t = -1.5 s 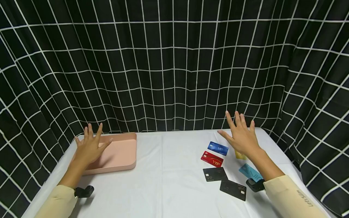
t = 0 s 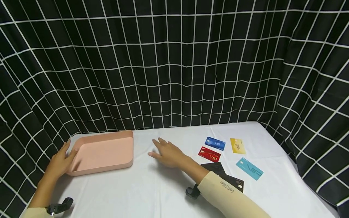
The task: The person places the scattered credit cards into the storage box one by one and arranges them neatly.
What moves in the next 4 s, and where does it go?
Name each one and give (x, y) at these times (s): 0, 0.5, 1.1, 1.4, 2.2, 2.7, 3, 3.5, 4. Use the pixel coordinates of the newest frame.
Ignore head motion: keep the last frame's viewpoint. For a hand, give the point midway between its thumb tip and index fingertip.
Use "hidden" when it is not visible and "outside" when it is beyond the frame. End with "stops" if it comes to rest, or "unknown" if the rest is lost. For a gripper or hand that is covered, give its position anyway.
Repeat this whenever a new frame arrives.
pink rectangular tray: (102, 153) (102, 153) (101, 153) (101, 153) (110, 155) (120, 156) (128, 157) (142, 156) (157, 155)
left hand: (90, 141) (88, 145) (88, 150) (88, 151) (96, 152) (105, 152) (112, 153) (127, 152) (140, 150)
right hand: (161, 143) (150, 147) (144, 148) (143, 149) (152, 154) (161, 156) (168, 156) (182, 155) (194, 153)

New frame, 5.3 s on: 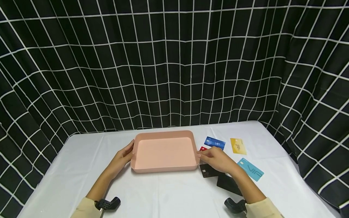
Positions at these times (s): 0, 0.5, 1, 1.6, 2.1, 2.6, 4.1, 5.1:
light blue VIP card: (250, 170) (250, 170) (250, 170) (250, 170) (250, 170) (249, 169) (248, 167) (243, 155)
right hand: (203, 152) (205, 151) (216, 145) (235, 149) (250, 157) (252, 161) (255, 166) (250, 152)

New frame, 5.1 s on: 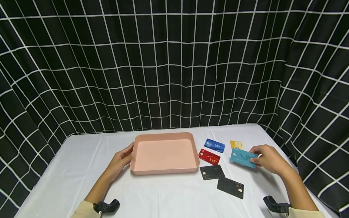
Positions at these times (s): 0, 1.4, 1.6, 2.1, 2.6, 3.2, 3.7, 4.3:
light blue VIP card: (244, 158) (218, 150) (212, 150) (204, 147) (198, 147) (188, 149) (179, 151) (171, 153)
right hand: (250, 155) (226, 146) (221, 144) (214, 141) (208, 141) (199, 143) (191, 145) (183, 146)

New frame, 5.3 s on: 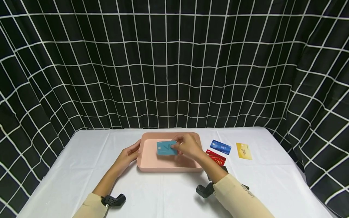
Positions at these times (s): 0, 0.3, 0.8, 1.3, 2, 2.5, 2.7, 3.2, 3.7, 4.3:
light blue VIP card: (167, 148) (165, 147) (161, 146) (157, 145) (154, 145) (153, 146) (153, 146) stops
right hand: (180, 141) (178, 140) (174, 142) (170, 140) (166, 139) (166, 139) (166, 140) (168, 140) (168, 139) (169, 137)

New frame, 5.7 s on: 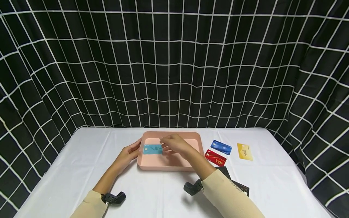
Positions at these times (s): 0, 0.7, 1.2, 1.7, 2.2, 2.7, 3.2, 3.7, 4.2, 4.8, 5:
right hand: (170, 138) (176, 142) (185, 144) (200, 146) (218, 150) (227, 163) (233, 173) (234, 181) stops

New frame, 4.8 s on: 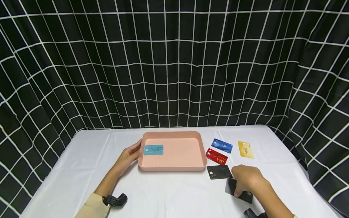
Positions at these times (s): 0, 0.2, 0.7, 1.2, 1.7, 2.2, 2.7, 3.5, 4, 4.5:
black VIP card: (239, 190) (240, 191) (240, 191) (239, 191) (235, 194) (218, 196) (209, 195) (196, 177) (196, 168) (194, 157)
right hand: (237, 181) (237, 181) (240, 181) (239, 179) (235, 183) (224, 184) (215, 179) (206, 163) (206, 154) (204, 146)

